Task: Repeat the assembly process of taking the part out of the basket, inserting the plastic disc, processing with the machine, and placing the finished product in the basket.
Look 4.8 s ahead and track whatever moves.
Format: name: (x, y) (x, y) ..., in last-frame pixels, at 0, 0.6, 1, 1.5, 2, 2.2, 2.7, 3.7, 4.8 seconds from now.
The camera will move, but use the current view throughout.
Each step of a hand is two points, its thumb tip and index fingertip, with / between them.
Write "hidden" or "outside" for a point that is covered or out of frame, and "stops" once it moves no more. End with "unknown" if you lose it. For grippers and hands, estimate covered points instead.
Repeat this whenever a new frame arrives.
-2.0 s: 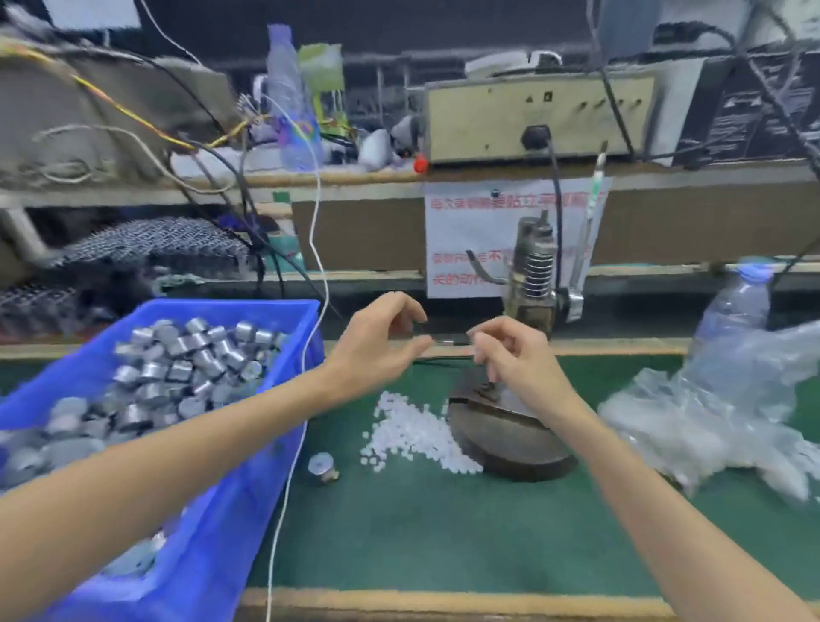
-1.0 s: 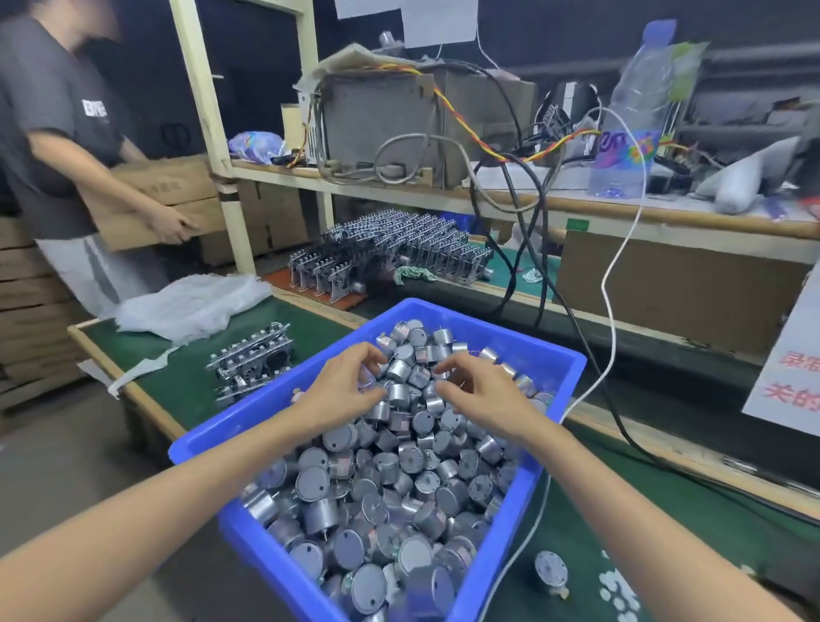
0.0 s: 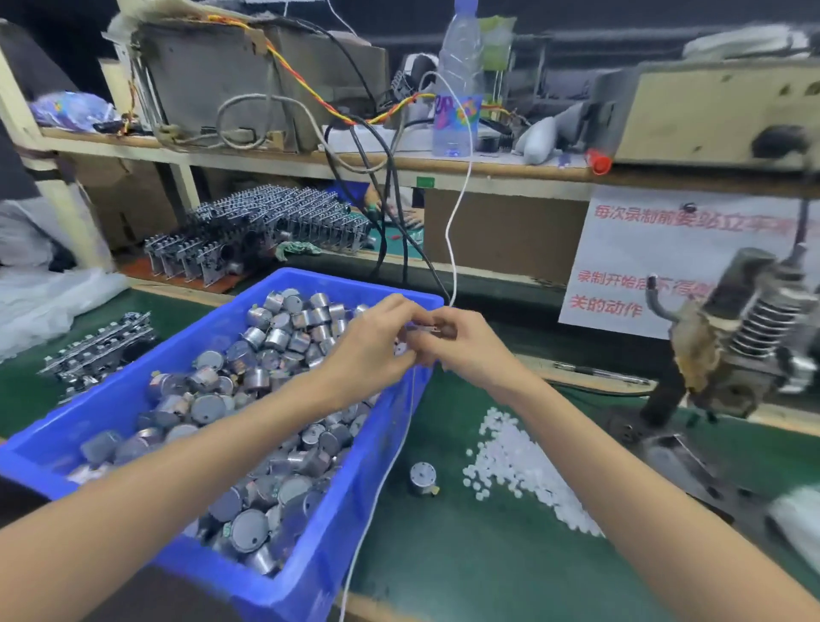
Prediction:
small silver cylindrical motor: (415, 333) (612, 507) (580, 537) (582, 551) (577, 557) (585, 554) (579, 565) (568, 566) (680, 452)
left hand: (417, 349)/(428, 325) (512, 483)/(508, 462) (554, 527)/(544, 518) (555, 575)/(548, 570) (560, 581)/(557, 563) (573, 577)/(560, 573) (530, 525)/(538, 528) (547, 546)/(546, 545) (689, 457)/(680, 435)
right hand: (404, 335)/(407, 332) (590, 510)/(598, 497) (572, 542)/(577, 523) (579, 551)/(578, 529) (574, 561)/(571, 543) (584, 554)/(577, 537) (575, 567)/(571, 548) (567, 578)/(557, 547) (754, 512)/(747, 489)

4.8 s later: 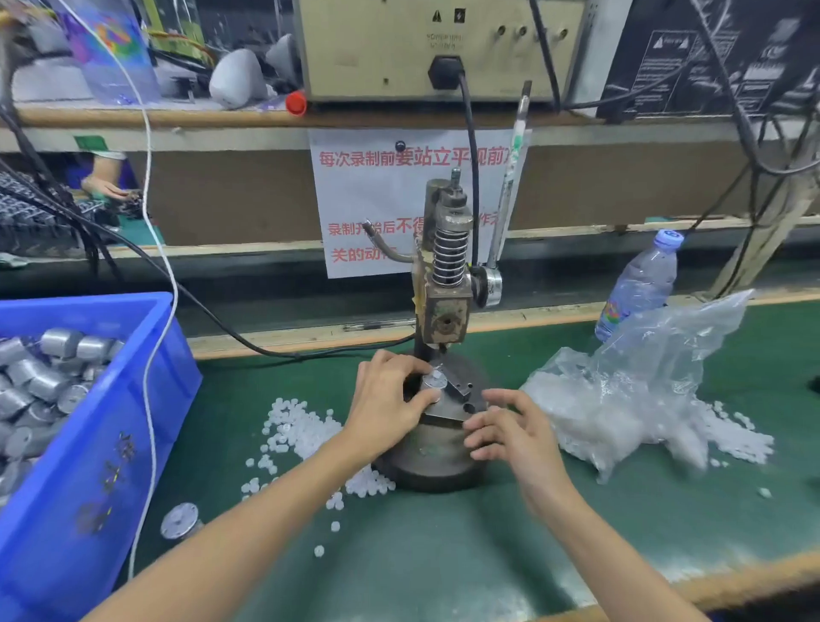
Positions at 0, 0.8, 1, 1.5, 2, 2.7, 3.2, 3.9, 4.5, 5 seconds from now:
small silver cylindrical motor: (434, 381) (434, 380) (433, 380) (434, 381) (434, 381) (682, 587) outside hidden hidden hidden
metal hand press lever: (510, 180) (510, 180) (526, 180) (580, 268) (507, 195) stops
left hand: (441, 383)/(433, 366) (443, 383)/(429, 354) (441, 384)/(427, 358) (440, 386)/(428, 361) (438, 390)/(428, 362) (690, 620)/(692, 559) outside outside (577, 497)/(583, 486) (141, 363)/(145, 350)
right hand: (489, 411)/(481, 395) (505, 147)/(537, 129) (516, 135)/(513, 152) (573, 246)/(554, 263) (519, 233)/(523, 206) (672, 552)/(653, 561) outside outside (622, 468)/(617, 487) (215, 351)/(220, 373)

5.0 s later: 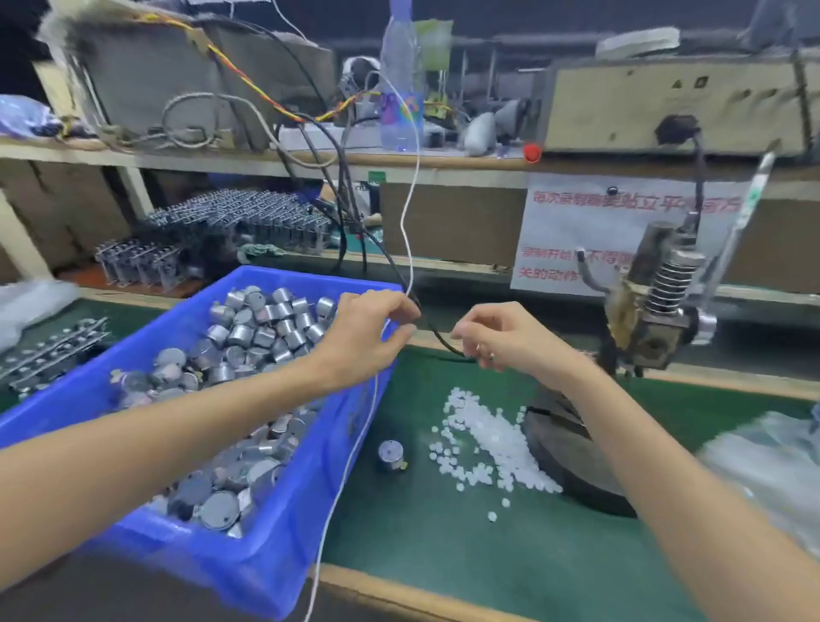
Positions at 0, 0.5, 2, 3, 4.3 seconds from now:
small silver cylindrical motor: hidden hidden (403, 340) (535, 503) (522, 512)
left hand: (411, 323)/(414, 315) (284, 333)/(285, 323) (409, 359)/(394, 310) (527, 524)/(519, 522) (510, 511)/(514, 480)
right hand: (455, 326)/(456, 343) (297, 319)/(304, 332) (402, 336)/(395, 341) (533, 501)/(530, 488) (522, 516)/(515, 492)

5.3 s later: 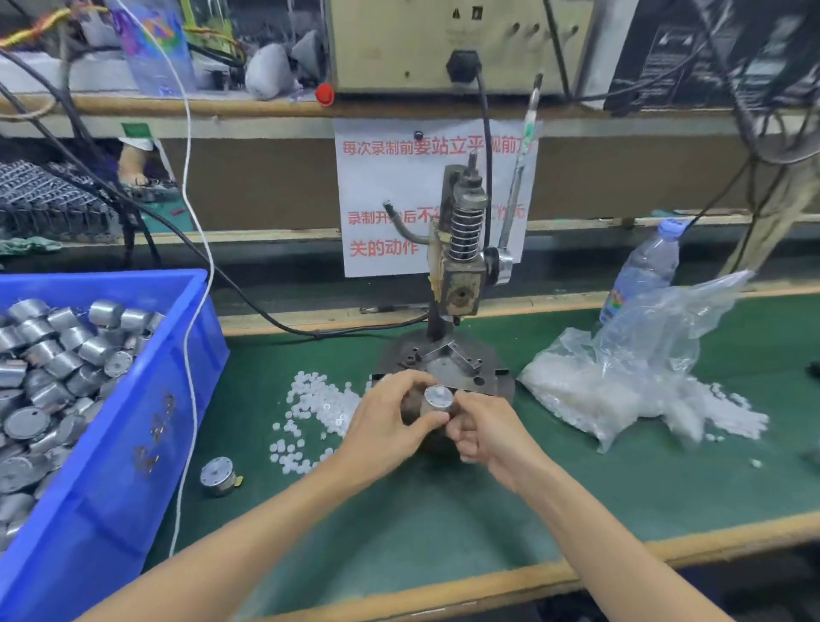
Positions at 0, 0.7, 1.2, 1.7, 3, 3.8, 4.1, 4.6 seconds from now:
small silver cylindrical motor: (438, 400) (447, 354) (447, 354) (447, 355) (642, 512) hidden hidden hidden
metal hand press lever: (520, 167) (520, 167) (576, 212) (579, 234) (517, 188) stops
left hand: (447, 411)/(441, 380) (464, 360)/(446, 340) (462, 359)/(440, 346) (459, 358)/(442, 343) (665, 528)/(656, 500) outside outside outside
right hand: (452, 393)/(438, 414) (551, 139)/(562, 123) (585, 169)/(576, 198) (597, 201)/(581, 218) (646, 498)/(634, 492) outside outside (746, 617)/outside

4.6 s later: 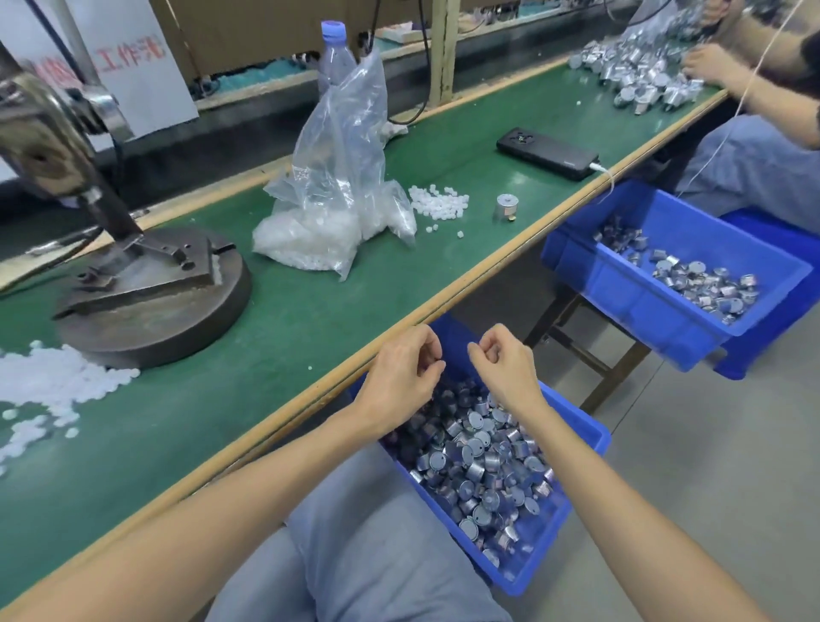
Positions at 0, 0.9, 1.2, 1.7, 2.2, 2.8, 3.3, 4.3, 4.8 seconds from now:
small silver cylindrical motor: hidden hidden hidden hidden hidden outside (16, 398) (89, 410) (75, 416)
left hand: (440, 361)/(436, 359) outside outside outside outside outside (1, 420)/outside (46, 423)/(60, 415) (64, 433)/(65, 418)
right hand: (471, 345)/(482, 355) outside outside outside outside outside (11, 383)/(12, 390) (88, 409)/(88, 405) (76, 420)/(73, 412)

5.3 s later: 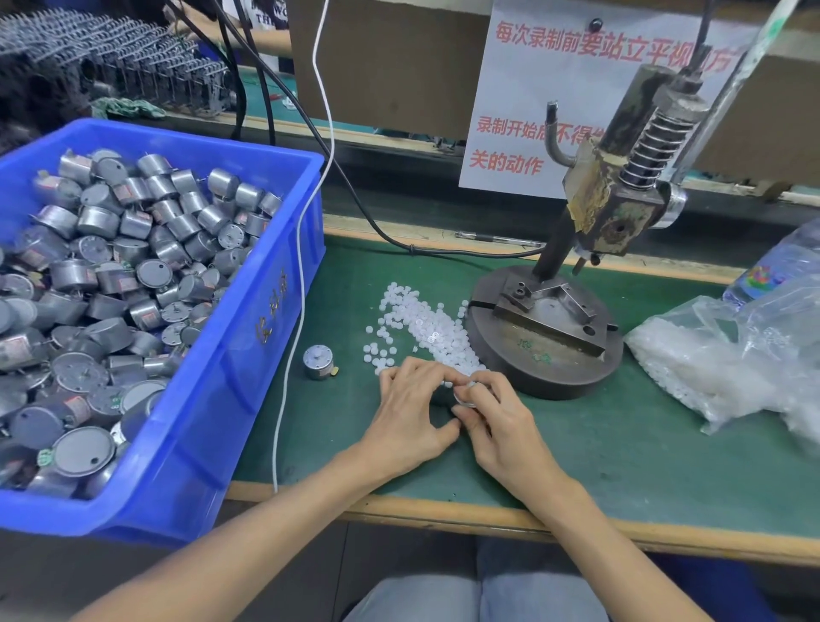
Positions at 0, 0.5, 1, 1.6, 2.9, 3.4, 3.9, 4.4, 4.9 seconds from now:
small silver cylindrical motor: (464, 394) (527, 367) (557, 307) (559, 296) (556, 296) (647, 392) outside hidden hidden
left hand: (456, 416)/(466, 384) (533, 397)/(532, 345) (570, 318)/(558, 289) (573, 304)/(557, 278) (568, 304)/(554, 277) (670, 411)/(657, 383) outside outside outside
right hand: (461, 405)/(458, 399) (539, 340)/(509, 360) (579, 357)/(570, 349) (740, 89)/(752, 62) (669, 246)/(684, 214) (659, 397)/(653, 381) outside outside outside

